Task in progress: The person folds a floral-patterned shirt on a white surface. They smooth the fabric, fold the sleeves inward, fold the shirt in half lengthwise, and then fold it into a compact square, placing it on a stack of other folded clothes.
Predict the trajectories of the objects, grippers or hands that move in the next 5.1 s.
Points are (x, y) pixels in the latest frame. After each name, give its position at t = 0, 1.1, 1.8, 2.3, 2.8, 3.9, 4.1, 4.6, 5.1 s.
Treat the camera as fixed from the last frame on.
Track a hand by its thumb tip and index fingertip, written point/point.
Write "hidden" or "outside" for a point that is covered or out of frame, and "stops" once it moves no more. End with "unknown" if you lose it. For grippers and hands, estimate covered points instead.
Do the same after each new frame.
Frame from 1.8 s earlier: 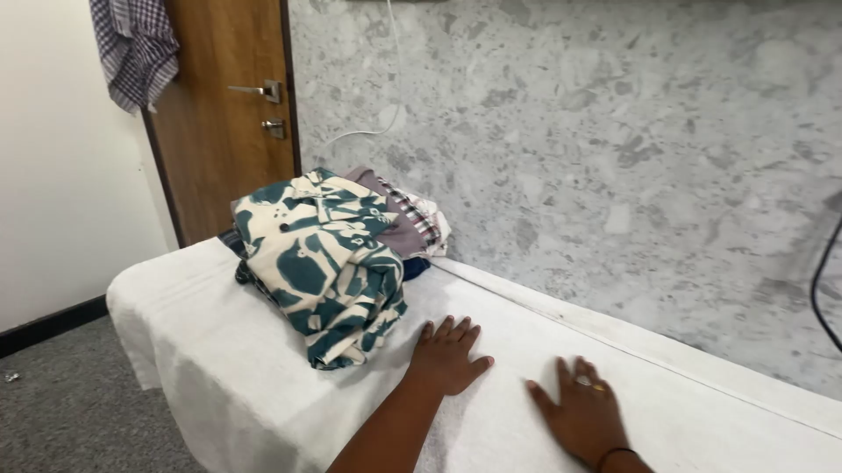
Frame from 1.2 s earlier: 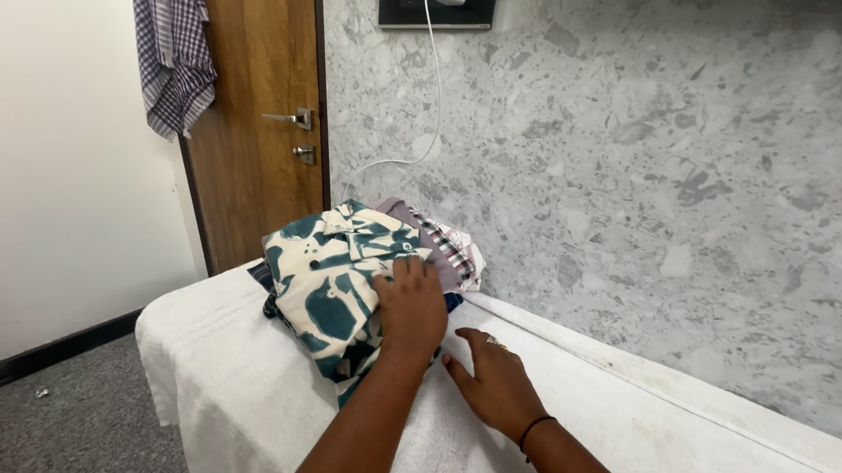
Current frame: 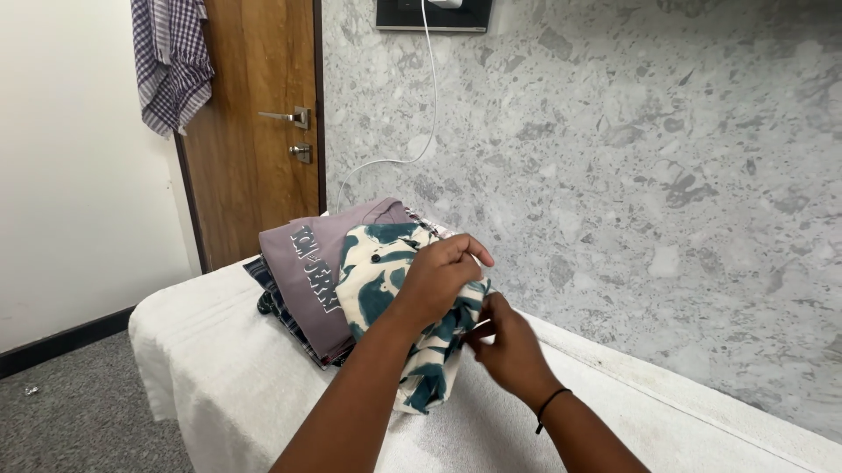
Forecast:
teal and cream floral shirt: (401, 305) (613, 382) outside outside outside outside outside outside outside
left hand: (478, 268)/(483, 266) (394, 298)/(387, 299) (525, 415)/(478, 345) (598, 292)/(583, 260) (437, 396)/(429, 370) (690, 344)/(686, 331) outside outside (651, 457)/(646, 411)

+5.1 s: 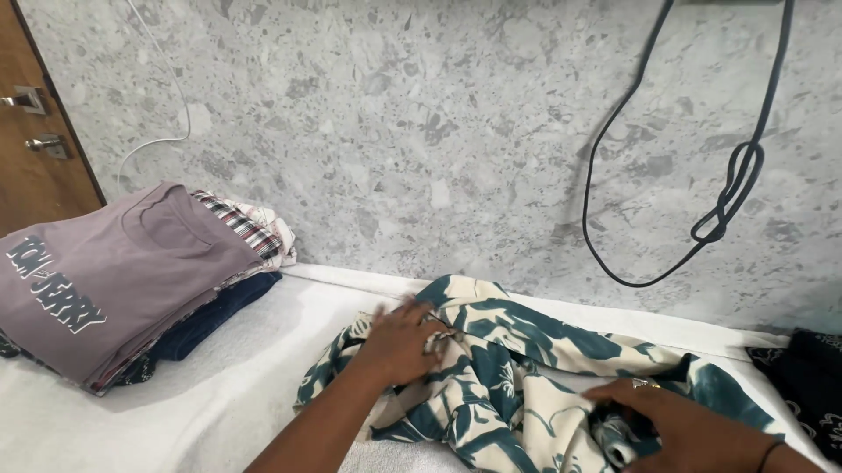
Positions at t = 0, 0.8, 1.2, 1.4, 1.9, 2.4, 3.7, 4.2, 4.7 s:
teal and cream floral shirt: (513, 388) (504, 383) (494, 374) (491, 375) (481, 364) (502, 388) (508, 383) (498, 372) (484, 381)
left hand: (442, 362)/(441, 328) (359, 286)/(338, 268) outside/(563, 440) outside (444, 443)/(438, 388) (403, 442)/(425, 435) (398, 303)/(397, 296) (463, 341)/(460, 319) (591, 441)/(583, 439)
right hand: (624, 464)/(589, 402) (665, 416)/(649, 371) (563, 404)/(560, 369) (575, 366)/(580, 372) (518, 406)/(499, 354) (743, 398)/(729, 388) (687, 353)/(682, 353) (660, 408)/(652, 382) (672, 371)/(670, 362)

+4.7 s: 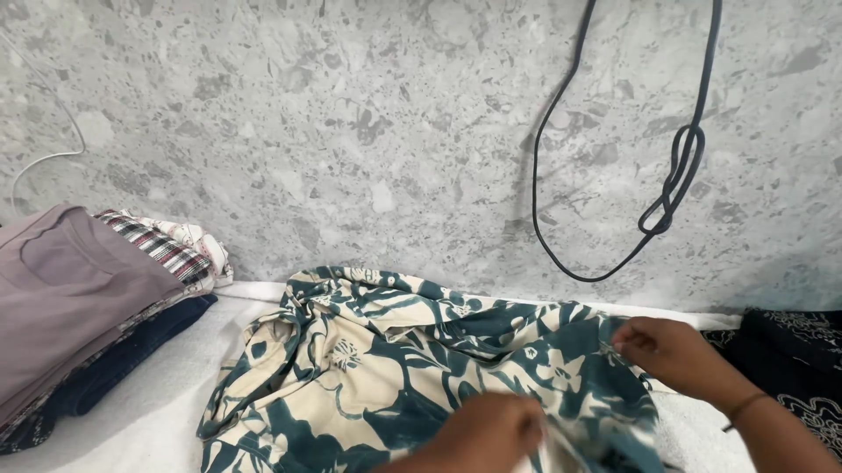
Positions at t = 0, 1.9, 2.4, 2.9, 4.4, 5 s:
teal and cream floral shirt: (434, 381) hidden hidden (456, 412) (441, 391) (449, 381)

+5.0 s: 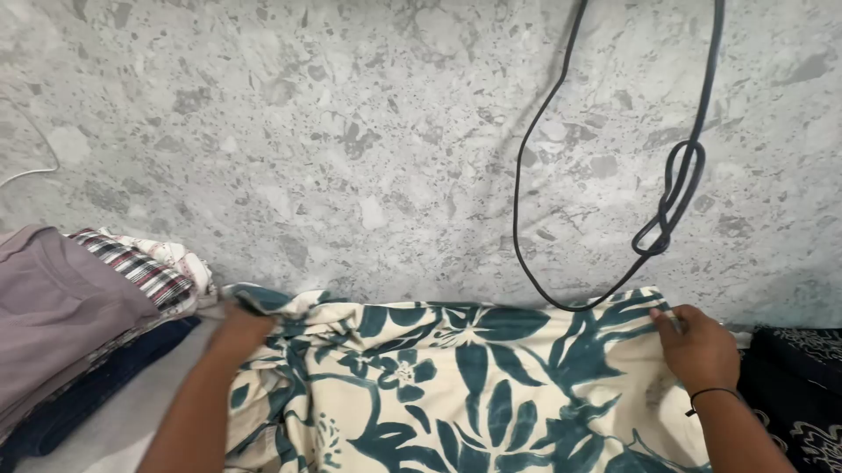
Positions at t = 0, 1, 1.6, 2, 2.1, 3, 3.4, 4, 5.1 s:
teal and cream floral shirt: (454, 401) (458, 411) (464, 411) (457, 418) (455, 419) (451, 395) (448, 397) (457, 415) (450, 412)
left hand: (276, 321)/(226, 307) (395, 365)/(387, 340) (406, 371)/(386, 333) (391, 411)/(368, 360) (393, 426)/(370, 374) (387, 388)/(356, 318) (394, 360)/(360, 330) (382, 372)/(349, 335) (366, 367)/(323, 337)
right hand: (644, 317)/(664, 325) (599, 350)/(612, 341) (593, 401)/(583, 370) (647, 367)/(660, 345) (645, 361)/(657, 348) (510, 362)/(524, 325) (521, 367)/(551, 341) (615, 403)/(624, 377) (612, 389)/(631, 365)

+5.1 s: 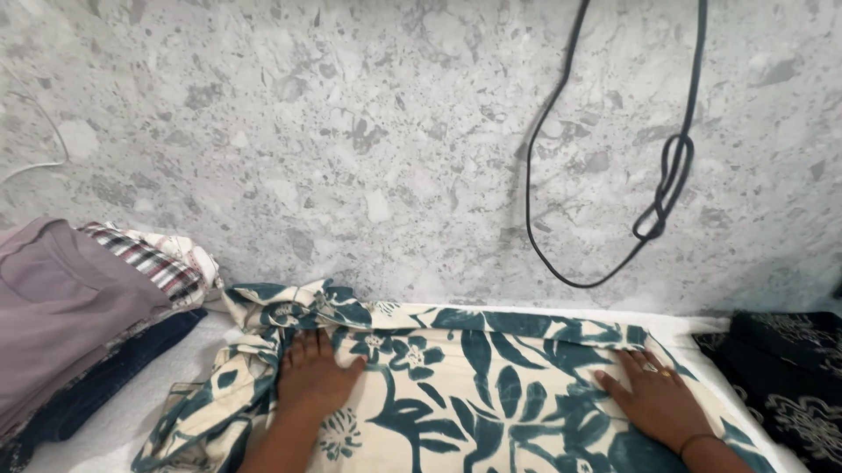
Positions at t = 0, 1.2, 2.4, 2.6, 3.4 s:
teal and cream floral shirt: (447, 401) (452, 388) (447, 422) (446, 423) (440, 420)
left hand: (365, 357)/(320, 328) (419, 374)/(379, 339) (257, 366)/(242, 317) (260, 364)/(249, 344) (314, 409)/(295, 368)
right hand: (603, 377)/(620, 354) (585, 383)/(583, 364) (594, 397)/(613, 374) (516, 403)/(531, 379) (598, 420)/(607, 383)

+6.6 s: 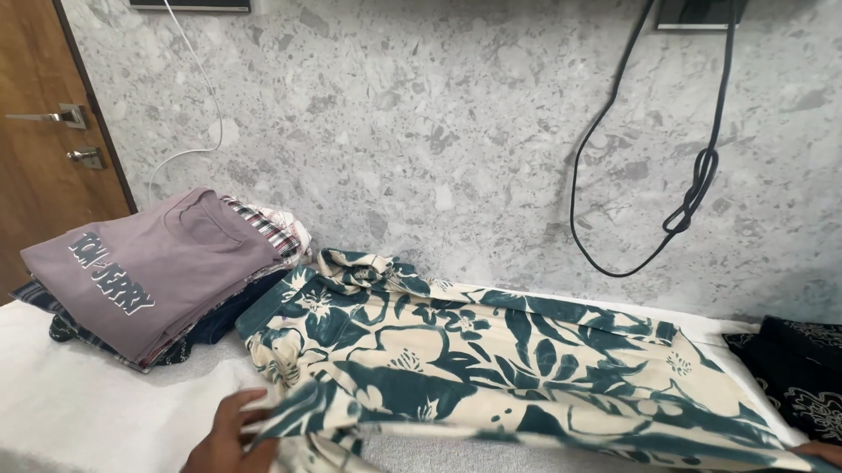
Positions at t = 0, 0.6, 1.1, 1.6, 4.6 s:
teal and cream floral shirt: (487, 368) (492, 378) (497, 385) (489, 380) (502, 373)

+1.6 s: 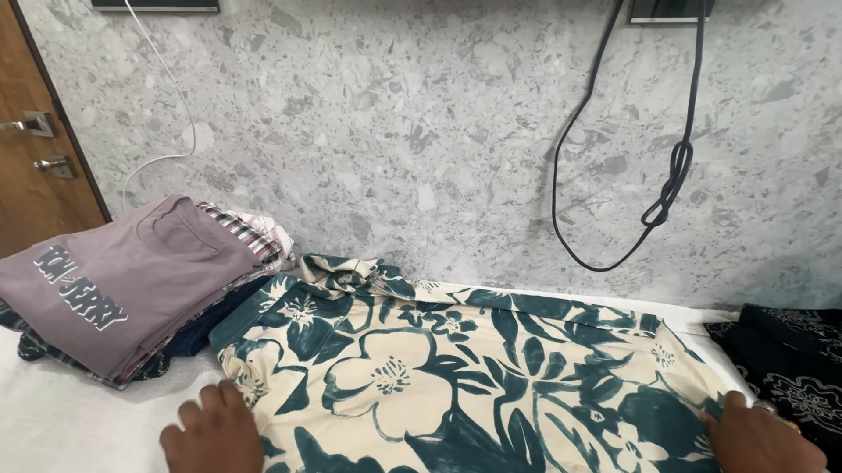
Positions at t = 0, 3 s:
left hand: (247, 411)/(223, 394) (285, 298)/(302, 296)
right hand: (699, 417)/(734, 416) (753, 363)/(749, 377)

